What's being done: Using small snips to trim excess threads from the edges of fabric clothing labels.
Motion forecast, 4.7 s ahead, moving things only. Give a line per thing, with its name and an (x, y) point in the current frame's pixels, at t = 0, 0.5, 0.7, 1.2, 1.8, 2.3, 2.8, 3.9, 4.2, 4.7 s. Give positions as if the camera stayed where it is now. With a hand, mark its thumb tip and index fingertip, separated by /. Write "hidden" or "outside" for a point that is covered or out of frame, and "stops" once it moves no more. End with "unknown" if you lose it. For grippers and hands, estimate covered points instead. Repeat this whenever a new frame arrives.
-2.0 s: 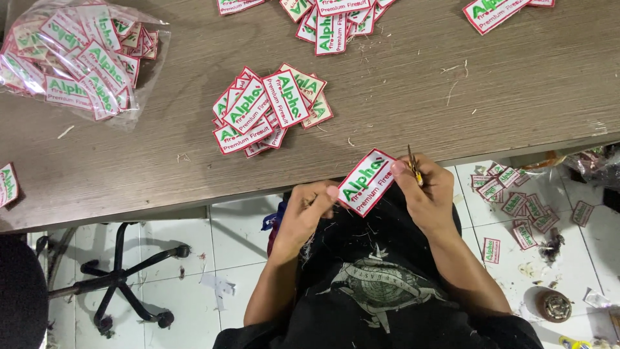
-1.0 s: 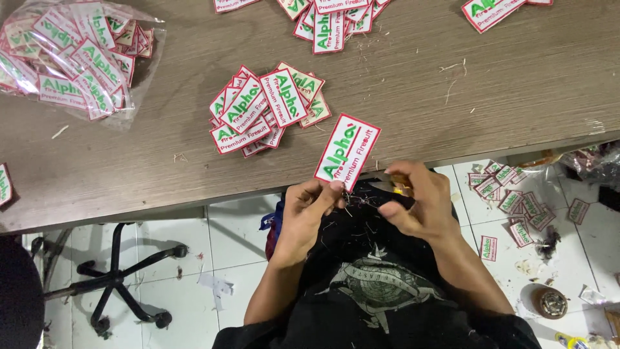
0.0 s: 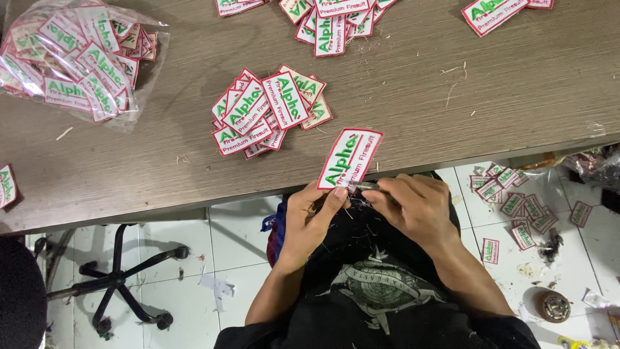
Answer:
yellow-handled thread snips: (370, 187) (418, 172) (420, 167) (426, 163) (423, 161) (417, 64) (388, 127) (396, 146) (408, 148) (380, 180)
red-bordered Alpha fabric label: (351, 160) (370, 169) (372, 169) (374, 168) (373, 166) (355, 61) (335, 28) stops
red-bordered Alpha fabric label: (286, 100) (286, 100) (286, 100) (286, 100) (286, 100) (286, 100) (281, 100) (355, 156) (350, 161) (348, 180)
left hand: (346, 190)/(351, 198) (357, 196)/(359, 210) (359, 196)/(359, 213) (343, 188)/(359, 210) (376, 217)/(367, 194) (375, 231)/(376, 197) (284, 114)/(264, 106) (323, 159)/(331, 162) (349, 175)/(346, 179) (354, 190)/(349, 203)
right hand: (369, 190)/(382, 191) (401, 170)/(398, 176) (402, 168)/(400, 170) (407, 163)/(412, 154) (401, 163)/(408, 154) (397, 76)/(397, 67) (373, 129)/(372, 125) (369, 154)/(378, 160) (375, 148)/(385, 151) (373, 164)/(367, 166)

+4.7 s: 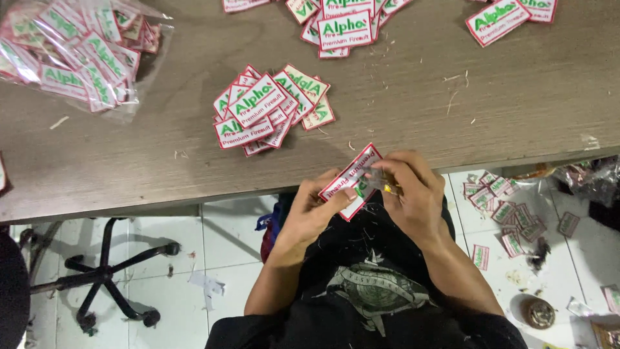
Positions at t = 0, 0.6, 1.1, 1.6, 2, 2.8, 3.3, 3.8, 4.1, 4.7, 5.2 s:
yellow-handled thread snips: (384, 183) (433, 162) (427, 160) (422, 173) (381, 197) (379, 194) (373, 193) (375, 187) (411, 193) (407, 198) (438, 169)
red-bordered Alpha fabric label: (353, 182) (387, 173) (384, 163) (343, 200) (349, 213) (351, 214) (354, 215) (356, 214) (368, 213) (352, 186) (345, 184)
left hand: (358, 192)/(353, 205) (299, 160)/(309, 155) (301, 166)/(301, 143) (333, 184)/(336, 179) (347, 189)/(355, 192) (349, 191)/(355, 195) (356, 192)/(360, 196) (355, 193)/(359, 198) (358, 197)/(360, 202) (341, 182)/(345, 179) (349, 190)/(342, 177)
right hand: (378, 167)/(372, 169) (405, 155)/(413, 167) (404, 157)/(411, 162) (426, 178)/(401, 170) (387, 196)/(387, 213) (380, 197)/(379, 206) (379, 195)/(376, 205) (384, 189)/(379, 200) (387, 187)/(387, 189) (379, 194)/(377, 202) (421, 159)/(415, 180)

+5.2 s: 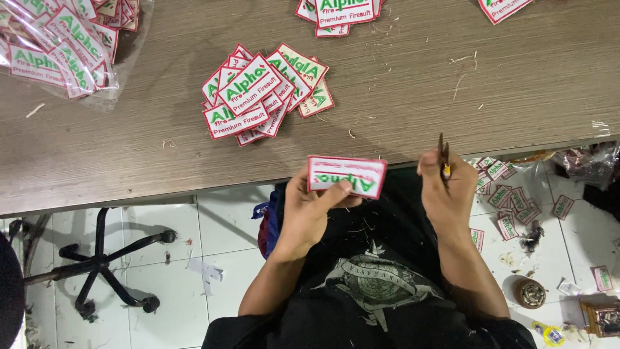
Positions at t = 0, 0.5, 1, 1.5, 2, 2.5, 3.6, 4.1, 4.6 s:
yellow-handled thread snips: (444, 160) (394, 177) (439, 157) (375, 182) (377, 180) (377, 180) (382, 186) stops
red-bordered Alpha fabric label: (346, 177) (331, 167) (343, 179) (346, 179) (348, 180) (350, 184) (362, 199) (366, 202) (367, 205)
left hand: (350, 184)/(342, 169) (343, 173)/(334, 160) (348, 188)/(334, 173) (354, 185)/(340, 174) (357, 184)/(343, 170) (357, 188)/(344, 170) (357, 192)/(343, 194) (359, 195)/(346, 196) (361, 198)/(348, 199)
right hand: (427, 150)/(419, 171) (366, 178)/(369, 183) (425, 153)/(408, 162) (384, 178)/(375, 192) (386, 179)/(379, 195) (385, 178)/(376, 202) (392, 184)/(376, 199) (395, 184)/(380, 201) (396, 191)/(388, 201)

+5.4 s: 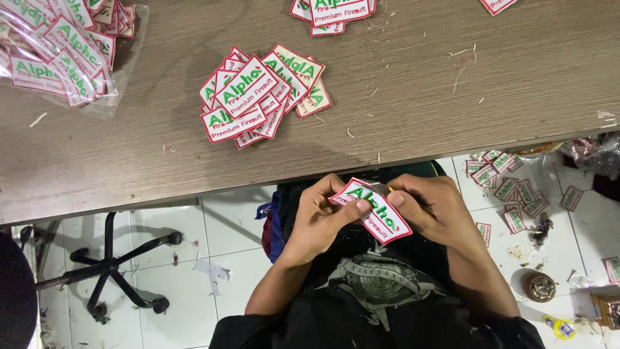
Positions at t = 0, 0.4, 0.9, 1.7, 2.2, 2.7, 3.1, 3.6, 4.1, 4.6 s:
yellow-handled thread snips: (384, 189) (383, 188) (383, 188) (381, 186) (385, 195) (385, 191) (404, 186) (383, 178) (381, 178) (410, 181)
red-bordered Alpha fabric label: (371, 210) (372, 212) (375, 214) (374, 216) (382, 227) (378, 221) (357, 189) (347, 185) (350, 189) (357, 173)
left hand: (366, 201)/(354, 203) (366, 202)/(352, 204) (370, 204)/(358, 206) (369, 206)/(357, 209) (377, 215)/(364, 214) (376, 211)/(363, 209) (351, 180)/(338, 191) (352, 185)/(345, 193) (358, 187)/(353, 194) (313, 160)/(315, 161)
right hand: (394, 191)/(386, 204) (394, 191)/(386, 203) (400, 190)/(386, 209) (395, 189)/(386, 204) (396, 194)/(385, 207) (397, 189)/(386, 207) (386, 188)/(388, 195) (395, 180)/(387, 199) (394, 179)/(390, 200) (390, 175)/(392, 187)

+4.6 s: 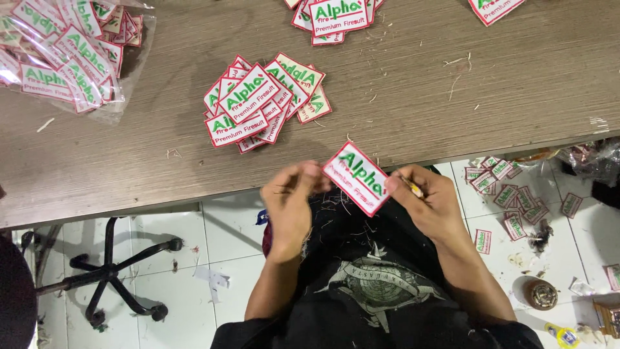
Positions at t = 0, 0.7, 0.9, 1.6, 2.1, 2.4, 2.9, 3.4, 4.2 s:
yellow-handled thread snips: (409, 185) (394, 186) (405, 180) (391, 190) (375, 178) (370, 180) (380, 179) stops
red-bordered Alpha fabric label: (357, 177) (349, 173) (353, 181) (345, 201) (352, 196) (358, 199) (361, 195) (364, 198) (365, 198)
left hand: (315, 164)/(316, 165) (324, 173)/(331, 172) (351, 192)/(345, 181) (320, 197)/(349, 180) (360, 193)/(347, 191) (370, 191)/(357, 191) (365, 192)/(350, 192) (373, 191)/(357, 194) (375, 191)/(361, 196)
right hand: (389, 178)/(392, 190) (377, 185)/(380, 197) (382, 177)/(383, 188) (376, 194)/(380, 199) (387, 184)/(376, 194) (382, 183)/(375, 194) (389, 180)/(376, 193) (386, 184)/(381, 197) (387, 180)/(384, 196)

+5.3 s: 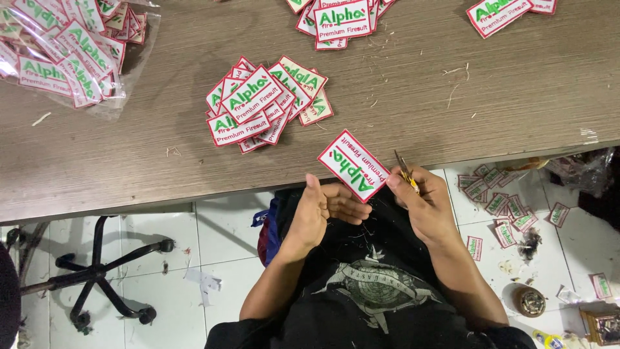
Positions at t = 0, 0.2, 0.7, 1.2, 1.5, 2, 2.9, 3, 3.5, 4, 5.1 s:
yellow-handled thread snips: (407, 173) (407, 173) (405, 172) (402, 122) (403, 93) (388, 121) (408, 134) (409, 142) (421, 147) (419, 152) (370, 177)
red-bordered Alpha fabric label: (355, 166) (355, 165) (353, 163) (356, 138) (311, 8) stops
red-bordered Alpha fabric label: (252, 96) (252, 96) (252, 96) (252, 96) (252, 96) (245, 96) (347, 149) (353, 156) (370, 157) (368, 146) (343, 192)
left hand: (305, 177)/(363, 201) (314, 178)/(366, 205) (313, 176)/(365, 203) (347, 191)/(359, 205) (310, 152)/(307, 140) (232, 102)/(217, 91) (321, 152)/(318, 153) (325, 155)/(321, 154) (292, 144)/(295, 118) (282, 145)/(295, 148) (338, 188)/(345, 189)
right hand: (387, 175)/(387, 182) (387, 175)/(387, 180) (387, 175)/(385, 180) (383, 125)/(388, 130) (381, 92)/(378, 101) (366, 115)/(368, 131) (380, 143)/(382, 141) (383, 149)/(388, 150) (397, 147)/(401, 157) (399, 146)/(404, 159) (358, 181)/(370, 175)

